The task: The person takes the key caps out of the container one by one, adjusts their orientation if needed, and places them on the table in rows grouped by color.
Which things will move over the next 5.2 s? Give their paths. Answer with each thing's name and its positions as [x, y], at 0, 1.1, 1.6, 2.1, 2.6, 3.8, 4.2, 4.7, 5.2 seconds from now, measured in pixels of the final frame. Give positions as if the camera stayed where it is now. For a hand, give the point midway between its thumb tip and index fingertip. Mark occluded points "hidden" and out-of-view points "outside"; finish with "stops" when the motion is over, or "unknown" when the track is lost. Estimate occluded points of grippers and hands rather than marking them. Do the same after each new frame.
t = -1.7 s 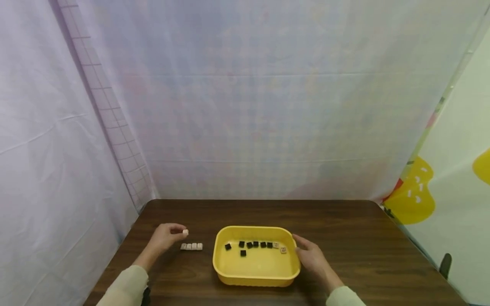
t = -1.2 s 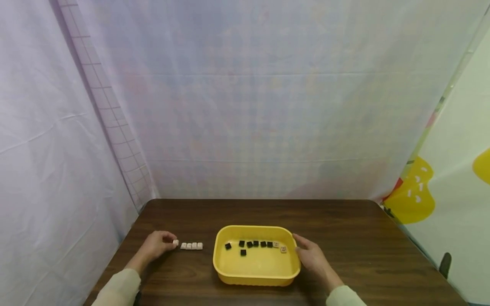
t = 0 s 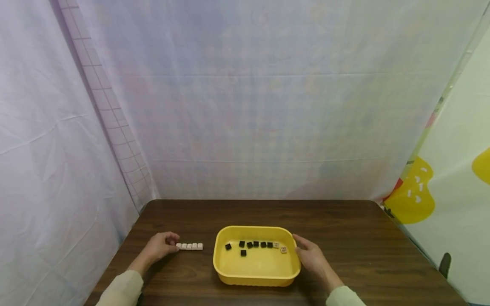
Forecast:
white key cap: [283, 250] [283, 250] [283, 250] [283, 250] [283, 252] [275, 245] [274, 245] stops
left hand: [188, 241] [262, 235] [280, 242] [290, 245] [289, 251] [283, 246] [284, 245] [282, 243] [278, 242]

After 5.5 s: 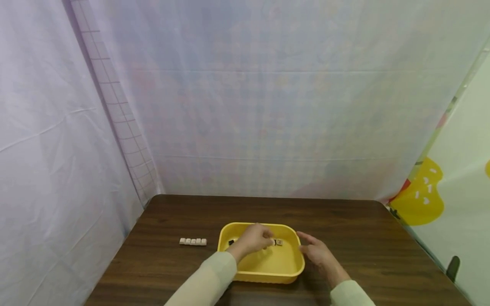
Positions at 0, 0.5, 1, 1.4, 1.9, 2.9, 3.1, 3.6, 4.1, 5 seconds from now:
white key cap: [272, 241] [265, 246] [258, 267] [257, 263] [256, 258] [256, 238] [254, 237] [232, 225] [181, 227] [176, 240]
left hand: [280, 237] [269, 229] [267, 249] [269, 262] [263, 258] [265, 239] [263, 237] [242, 223] [193, 227] [186, 239]

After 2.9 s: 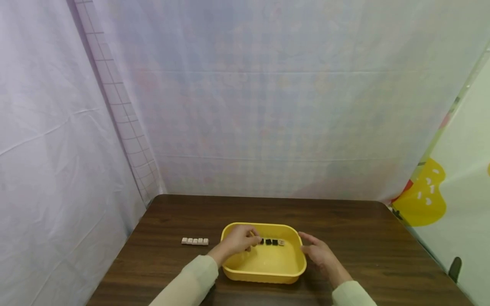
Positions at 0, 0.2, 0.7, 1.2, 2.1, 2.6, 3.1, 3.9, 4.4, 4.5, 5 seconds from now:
white key cap: [258, 238] [256, 237] [234, 225] [183, 227] [178, 240] stops
left hand: [267, 239] [264, 237] [243, 223] [195, 226] [188, 239] [187, 235] [219, 221] [282, 236] [286, 244] [285, 244] [289, 246]

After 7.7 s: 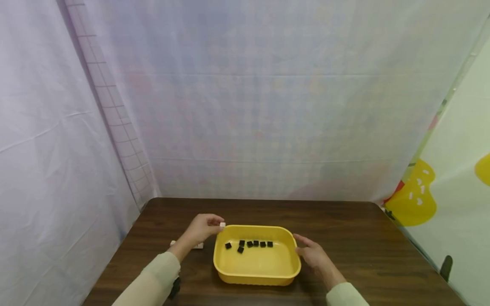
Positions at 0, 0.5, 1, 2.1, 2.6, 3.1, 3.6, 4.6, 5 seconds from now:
white key cap: [222, 224] [180, 228] [164, 240] [169, 242] stops
left hand: [232, 222] [190, 228] [174, 238] [178, 238] [219, 225] [251, 232] [251, 237] [255, 251] [256, 246]

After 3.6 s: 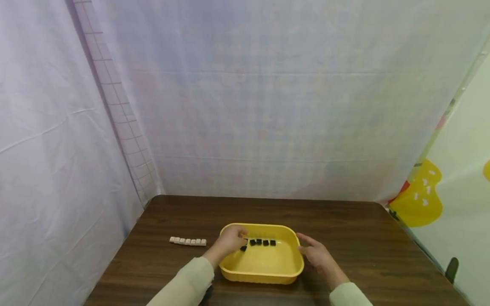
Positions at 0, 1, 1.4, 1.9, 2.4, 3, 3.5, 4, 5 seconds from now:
black key cap: [243, 248] [250, 251] [251, 243] [253, 239] [253, 238] [236, 227] [203, 247] [201, 264] [200, 265]
left hand: [254, 236] [258, 249] [259, 244] [263, 239] [262, 237] [246, 225] [213, 246] [209, 263] [220, 241]

